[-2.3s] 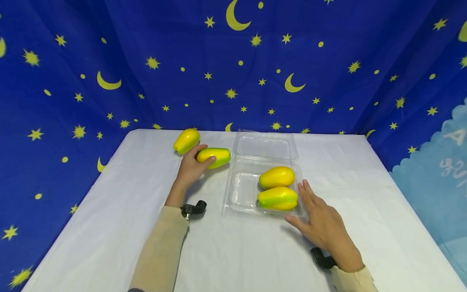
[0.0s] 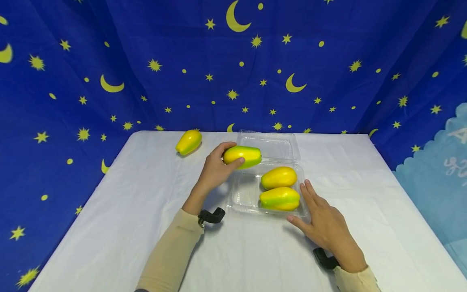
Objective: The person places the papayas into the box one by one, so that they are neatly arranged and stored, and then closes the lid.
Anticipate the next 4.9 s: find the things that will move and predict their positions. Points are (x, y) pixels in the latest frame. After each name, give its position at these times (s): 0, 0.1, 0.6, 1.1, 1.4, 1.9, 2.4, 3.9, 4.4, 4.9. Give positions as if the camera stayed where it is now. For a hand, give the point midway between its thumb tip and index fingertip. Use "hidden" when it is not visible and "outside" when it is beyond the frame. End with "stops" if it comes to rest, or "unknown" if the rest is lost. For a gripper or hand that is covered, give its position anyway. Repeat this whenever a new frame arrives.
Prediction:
yellow-green papaya: (242, 157) (243, 157) (247, 161) (251, 164) (253, 166) (255, 168) (252, 175) stops
left hand: (238, 151) (239, 152) (243, 155) (247, 159) (250, 161) (251, 163) (253, 169) (248, 161) (239, 152) (226, 143)

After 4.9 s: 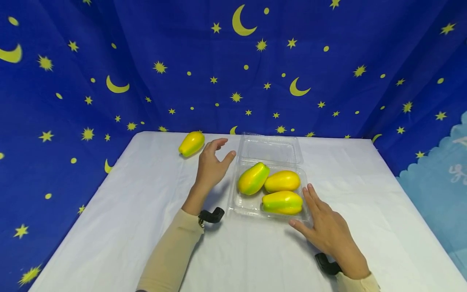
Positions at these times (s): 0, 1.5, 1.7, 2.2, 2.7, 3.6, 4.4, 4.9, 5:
left hand: (229, 145) (197, 136) (194, 136) (189, 137) (189, 138) (189, 141) stops

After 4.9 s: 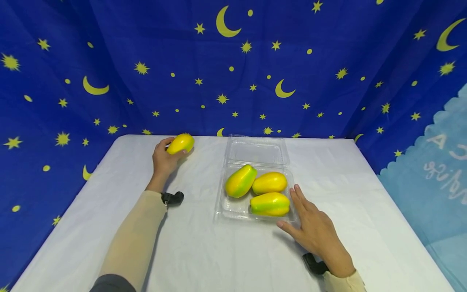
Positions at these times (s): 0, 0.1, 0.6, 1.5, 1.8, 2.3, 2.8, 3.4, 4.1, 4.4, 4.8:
yellow-green papaya: (181, 145) (181, 145) (182, 144) (184, 142) (185, 142) (192, 137) (204, 142) (221, 152) (234, 166) (241, 176) (244, 183)
left hand: (176, 144) (176, 144) (178, 143) (178, 139) (179, 137) (186, 134) (199, 139) (217, 149) (230, 163) (238, 174) (243, 180)

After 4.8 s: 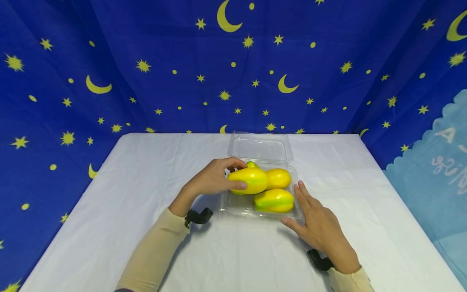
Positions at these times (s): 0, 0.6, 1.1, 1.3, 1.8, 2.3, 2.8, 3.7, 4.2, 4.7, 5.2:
yellow-green papaya: (247, 180) (249, 189) (246, 192) stops
left hand: (246, 178) (246, 188) (242, 192) (241, 192) (239, 189) (237, 180) (237, 175) (226, 160) (224, 157) (224, 148) (227, 152)
right hand: (287, 203) (287, 203) (286, 202) (286, 202) (286, 203) (287, 202) (288, 201) (292, 182) (291, 164) stops

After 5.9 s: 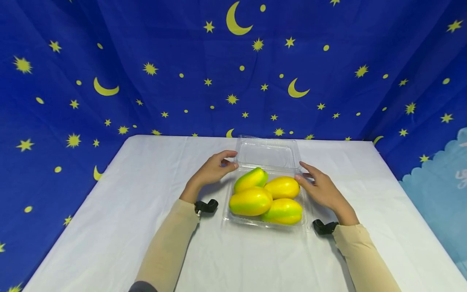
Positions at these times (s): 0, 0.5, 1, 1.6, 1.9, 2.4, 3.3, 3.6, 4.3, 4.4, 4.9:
clear plastic box's hinged lid: (268, 153) (268, 150) (270, 145) (270, 138) (272, 137) (273, 138) (273, 140) (274, 141) (274, 143) stops
left hand: (236, 160) (236, 158) (237, 155) (236, 151) (235, 145) (233, 143) (230, 141) (230, 141) (229, 144) (228, 145) (226, 151)
right hand: (297, 169) (297, 169) (298, 166) (298, 163) (299, 161) (300, 160) (303, 162) (304, 163) (307, 168) (307, 169) (312, 174)

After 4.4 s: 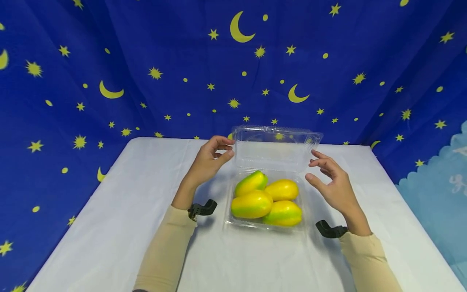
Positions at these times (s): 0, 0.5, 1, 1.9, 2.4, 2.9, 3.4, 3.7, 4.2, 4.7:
clear plastic box's hinged lid: (276, 146) (275, 148) (276, 157) (273, 177) (272, 182) (272, 185) (270, 189) stops
left hand: (230, 148) (228, 153) (228, 163) (228, 179) (227, 185) (226, 198) (225, 205) (225, 207) (226, 206) (226, 202)
right hand: (307, 172) (311, 176) (314, 185) (311, 203) (312, 213) (313, 218) (313, 221) (314, 222) (313, 215) (313, 210)

